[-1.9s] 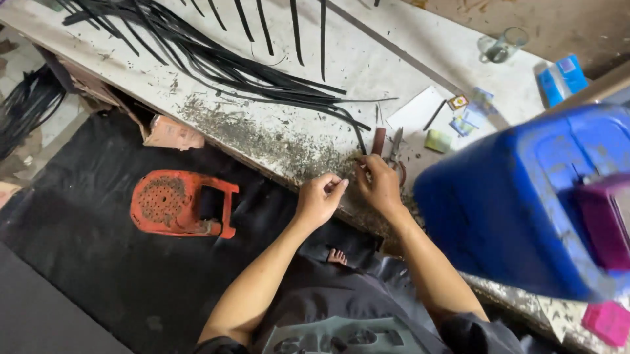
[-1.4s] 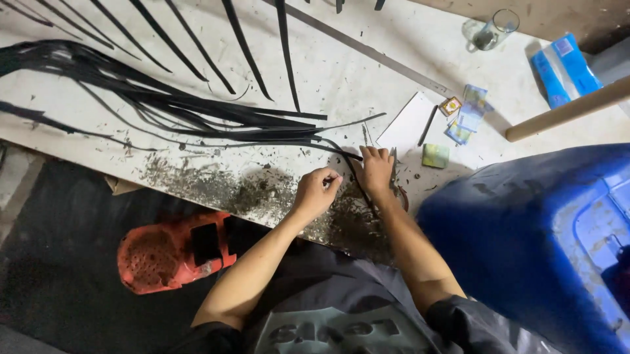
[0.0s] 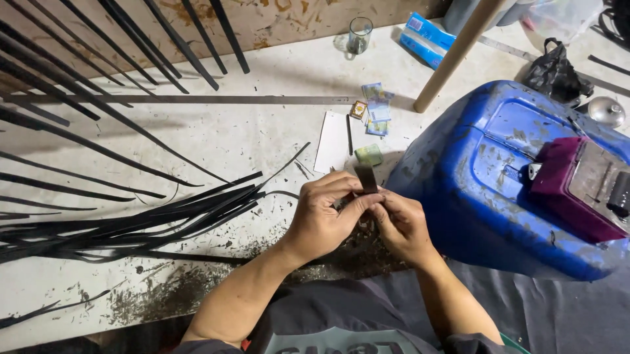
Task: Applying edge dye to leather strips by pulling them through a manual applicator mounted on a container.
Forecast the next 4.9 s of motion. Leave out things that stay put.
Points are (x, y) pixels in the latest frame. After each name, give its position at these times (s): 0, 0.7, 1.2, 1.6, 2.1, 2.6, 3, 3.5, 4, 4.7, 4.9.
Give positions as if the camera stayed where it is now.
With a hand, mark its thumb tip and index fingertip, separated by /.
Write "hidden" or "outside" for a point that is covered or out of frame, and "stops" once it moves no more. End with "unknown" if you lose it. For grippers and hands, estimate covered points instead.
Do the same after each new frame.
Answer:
long black leather strip: (366, 181) (312, 132) (389, 206) (406, 211) (431, 189) (467, 214) (595, 177) (597, 68) outside outside outside
left hand: (378, 192)/(377, 195) (425, 217)/(424, 208) (442, 223)/(439, 211) (471, 228)/(469, 217) (470, 207)/(474, 201) (559, 201)/(556, 195) outside outside outside outside outside
right hand: (370, 198)/(368, 215) (421, 225)/(415, 226) (480, 234)/(471, 223) (481, 231)/(469, 219) (507, 234)/(497, 218) (566, 228)/(553, 213) outside/(618, 196) outside outside outside outside

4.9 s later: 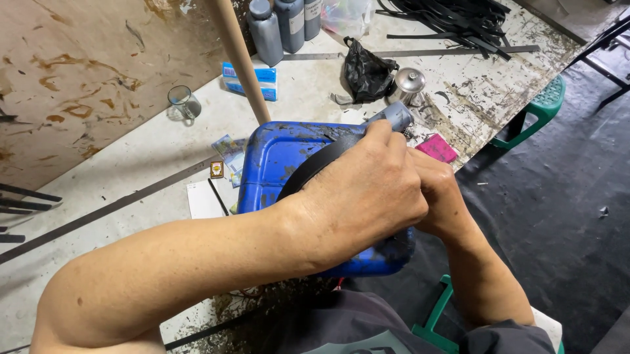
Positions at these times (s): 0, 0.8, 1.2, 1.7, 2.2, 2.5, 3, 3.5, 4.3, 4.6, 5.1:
long black leather strip: (310, 165) (298, 160) (363, 180) (353, 185) (369, 186) (372, 184) (374, 185) (373, 183) (383, 189) (382, 189) (374, 188)
left hand: (395, 185)/(385, 203) (385, 182)/(374, 198) (334, 177)/(333, 185) (332, 186)/(325, 185) (359, 186)/(347, 184) (364, 185)/(350, 187) (364, 185)/(354, 188) (365, 185)/(352, 189) (365, 189)/(355, 192) stops
right hand: (388, 172)/(398, 190) (393, 172)/(396, 188) (371, 181)/(373, 178) (372, 187)/(374, 182) (388, 190)/(391, 186) (386, 190)/(390, 184) (389, 186)/(395, 186) (385, 187)/(387, 181) (408, 194)/(413, 195) (404, 192)/(403, 187) (389, 185)/(393, 191)

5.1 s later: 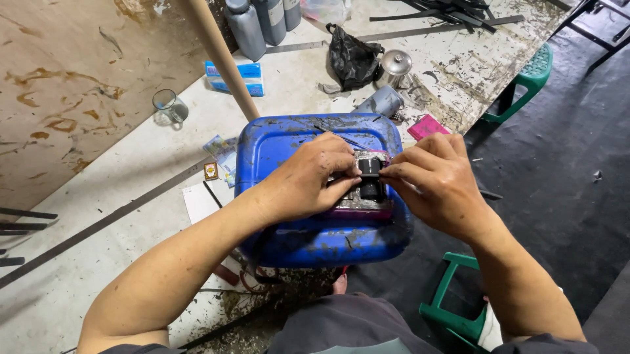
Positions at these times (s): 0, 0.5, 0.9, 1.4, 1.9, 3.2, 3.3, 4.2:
right hand: (384, 172)/(389, 177) (408, 177)/(409, 174) (366, 175)/(372, 174) (411, 176)/(417, 175) (367, 176)/(370, 174) (381, 179)/(384, 178) (389, 179)/(395, 178) (377, 180)/(382, 180)

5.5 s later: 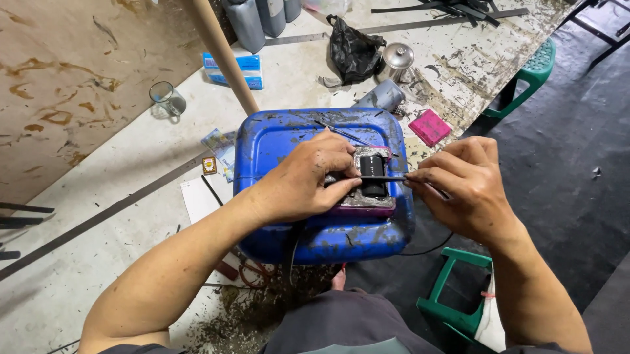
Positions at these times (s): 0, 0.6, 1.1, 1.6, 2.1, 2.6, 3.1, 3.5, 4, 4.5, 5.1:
long black leather strip: (382, 178) (365, 177) (386, 179) (364, 178) (382, 179) (367, 178) (385, 180) (375, 179) (376, 181) (381, 178) (384, 180)
right hand: (404, 181)/(411, 179) (371, 176)/(377, 175) (415, 182)/(422, 181) (367, 176)/(373, 174) (403, 182)/(414, 180) (375, 178)/(379, 175) (413, 182)/(423, 182) (390, 181)/(395, 178) (392, 181)/(399, 180) (400, 180)/(407, 175) (406, 183)/(415, 181)

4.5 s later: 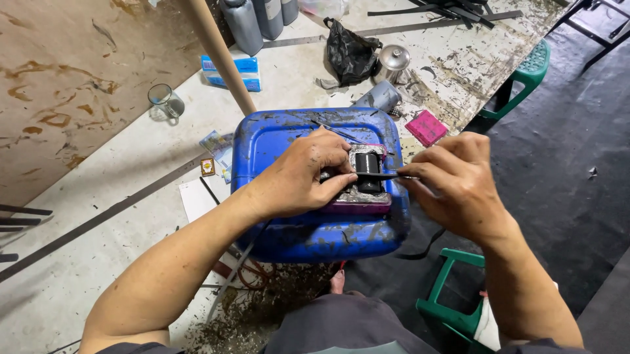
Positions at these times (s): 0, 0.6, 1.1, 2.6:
long black leather strip: (377, 175) (379, 177) (363, 175) (383, 178)
right hand: (396, 176)/(402, 172) (401, 179)/(410, 178) (372, 176)/(375, 172) (411, 181)/(421, 179)

